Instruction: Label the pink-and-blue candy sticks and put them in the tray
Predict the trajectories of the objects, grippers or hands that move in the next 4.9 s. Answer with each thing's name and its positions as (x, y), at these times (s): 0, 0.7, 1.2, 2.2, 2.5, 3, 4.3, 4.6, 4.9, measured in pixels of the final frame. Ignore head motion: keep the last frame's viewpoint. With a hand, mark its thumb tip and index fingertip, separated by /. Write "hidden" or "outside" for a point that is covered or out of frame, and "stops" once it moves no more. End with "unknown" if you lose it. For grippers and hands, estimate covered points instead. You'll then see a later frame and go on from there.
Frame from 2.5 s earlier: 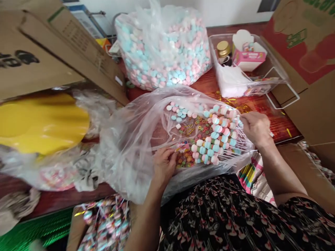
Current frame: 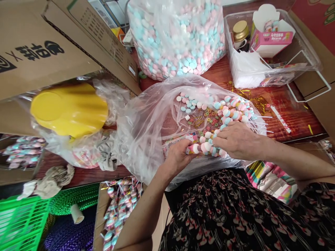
pink-and-blue candy stick: (202, 148) (199, 146) (198, 151) (191, 155) (186, 168) (191, 169) (177, 147) (181, 142) (185, 142)
clear printed candy wrapper: (191, 149) (192, 147) (197, 152) (191, 155) (186, 168) (191, 169) (177, 147) (181, 141) (185, 142)
gold twist tie: hidden hidden hidden hidden hidden hidden (195, 107) (187, 120) (189, 123)
left hand: (202, 154)/(194, 149) (198, 151)/(193, 150) (212, 160)/(210, 153) unknown
right hand: (219, 141)/(218, 144) (215, 142)/(213, 144) (202, 152)/(204, 151) (190, 149)/(191, 153) (190, 150)/(187, 150) (198, 163)/(199, 164) (197, 106)/(196, 109) (193, 125)/(192, 129) (193, 126)/(191, 128)

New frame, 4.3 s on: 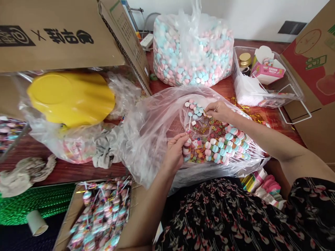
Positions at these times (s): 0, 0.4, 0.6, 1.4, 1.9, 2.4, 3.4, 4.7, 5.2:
pink-and-blue candy stick: (187, 148) (193, 143) (196, 144) (191, 156) (195, 157) (197, 156) (197, 182) (133, 203) hidden
clear printed candy wrapper: (187, 148) (193, 143) (196, 144) (191, 156) (195, 157) (197, 156) (197, 182) (133, 203) hidden
gold twist tie: (205, 114) (199, 124) (201, 127) (202, 150) (199, 147) (201, 147) (209, 175) (145, 192) hidden
left hand: (190, 136)/(190, 137) (200, 127)/(199, 127) (200, 129)/(198, 129) (195, 149)/(194, 149) (198, 147)/(199, 148) (200, 147)/(200, 152) (210, 187)/(209, 186) (157, 204)/(160, 187) (191, 151)/(191, 149)
right hand: (207, 114)/(205, 116) (204, 129)/(203, 133) (204, 130)/(202, 132) (205, 154)/(203, 153) (208, 150)/(201, 151) (204, 148)/(201, 145) (216, 187)/(215, 184) (181, 167)/(171, 167) (250, 121)/(248, 121)

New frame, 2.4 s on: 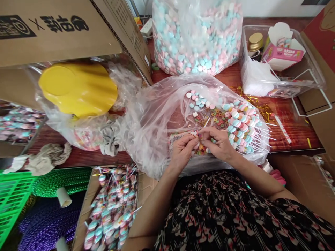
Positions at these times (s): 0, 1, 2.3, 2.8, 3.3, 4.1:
pink-and-blue candy stick: (195, 147) (193, 173) (133, 188) hidden hidden hidden
clear printed candy wrapper: (195, 147) (193, 173) (133, 188) hidden hidden hidden
gold twist tie: (199, 139) (206, 167) (145, 179) hidden hidden hidden
clear printed candy wrapper: (181, 137) (181, 137) (181, 137) (181, 137) (192, 133) (183, 133)
left hand: (198, 139)/(199, 143) (206, 178)/(205, 178) (156, 190)/(159, 175) (191, 143)/(192, 140) (189, 139)/(190, 137) (183, 137)/(185, 137)
right hand: (202, 140)/(199, 136) (212, 179)/(211, 176) (178, 158)/(168, 157) (255, 112)/(252, 113) (262, 138)/(260, 133) (248, 137)/(243, 134)

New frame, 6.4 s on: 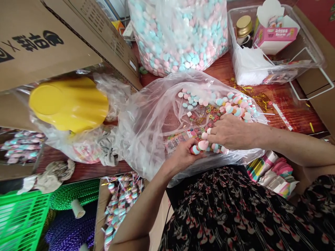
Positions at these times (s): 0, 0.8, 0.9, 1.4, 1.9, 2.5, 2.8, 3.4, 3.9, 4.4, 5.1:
pink-and-blue candy stick: (201, 146) (196, 146) (196, 145) (192, 148) (195, 144) (188, 146) (196, 161) (188, 177) (182, 164) (178, 152) (189, 153)
clear printed candy wrapper: (194, 149) (190, 149) (189, 148) (191, 149) (195, 144) (188, 146) (196, 161) (188, 178) (182, 164) (177, 152) (188, 153)
left hand: (206, 156)/(200, 148) (197, 153)/(193, 149) (194, 149)/(189, 150) (199, 150)/(194, 150) (205, 152)/(202, 147) (190, 144)/(186, 136) (193, 149)/(197, 146) (199, 162)/(196, 169) (195, 149)/(196, 149) (182, 140)/(183, 144) (194, 138)/(196, 140)
right hand: (216, 137)/(214, 139) (211, 139)/(210, 142) (212, 139)/(211, 142) (202, 144)/(205, 149) (203, 137)/(202, 139) (196, 145)/(193, 139) (195, 145)/(193, 148) (200, 157)/(190, 156) (200, 144)/(202, 146) (204, 113)/(203, 117) (190, 138)/(186, 141)

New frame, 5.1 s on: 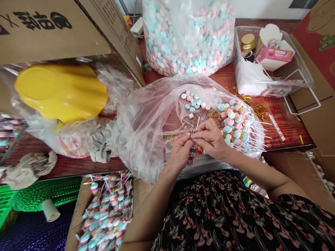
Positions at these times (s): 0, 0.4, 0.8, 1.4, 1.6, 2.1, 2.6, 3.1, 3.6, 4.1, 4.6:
pink-and-blue candy stick: (191, 153) (192, 156) (189, 154) (190, 176) (189, 180) (193, 180) (195, 141) (192, 169) (119, 203) hidden hidden
clear printed candy wrapper: (191, 153) (192, 156) (189, 154) (190, 176) (189, 180) (193, 180) (195, 141) (192, 169) (119, 203) hidden hidden
gold twist tie: (191, 135) (194, 139) (195, 142) (201, 160) (205, 166) (202, 172) hidden hidden hidden hidden hidden
clear printed candy wrapper: (175, 140) (175, 140) (175, 140) (175, 140) (175, 140) (175, 140) (175, 140) (175, 140) (175, 140) (175, 140) (183, 138)
left hand: (197, 139)/(198, 142) (195, 144)/(197, 148) (193, 143)/(195, 148) (202, 169)/(203, 172) (202, 179)/(203, 181) (205, 188)/(198, 186) (206, 167)/(204, 161) (183, 155)/(183, 135) (127, 193)/(126, 192) (185, 144)/(186, 142) (183, 141)/(185, 138)
right hand: (195, 139)/(191, 141) (198, 141)/(195, 144) (197, 142)/(197, 146) (207, 168)/(209, 169) (210, 180)/(207, 177) (208, 180)/(211, 178) (197, 131)/(195, 133) (184, 151)/(184, 152) (182, 168)/(175, 169) (196, 120)/(193, 121) (244, 149)/(240, 146)

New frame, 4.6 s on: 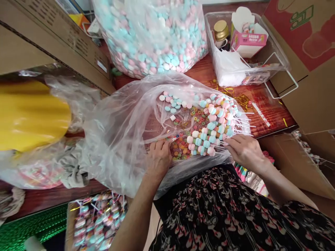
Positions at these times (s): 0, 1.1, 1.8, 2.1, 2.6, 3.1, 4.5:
pink-and-blue candy stick: hidden (187, 140) (179, 145) (178, 147) (182, 149) (174, 159) (158, 189)
clear printed candy wrapper: (165, 145) (149, 153) (149, 155) (154, 155) (174, 151) (167, 163) (138, 198)
left hand: (168, 147)/(170, 144) (164, 149)/(163, 150) (167, 154)/(167, 150) (174, 155)/(170, 145) (191, 152)/(182, 150) (173, 156)/(177, 153) (167, 173)/(169, 180)
right hand: (229, 145)/(226, 142) (208, 138)/(208, 141) (198, 138)/(197, 142) (196, 141)/(194, 143) (190, 146)/(192, 146) (180, 146)/(182, 148) (169, 164)/(171, 166)

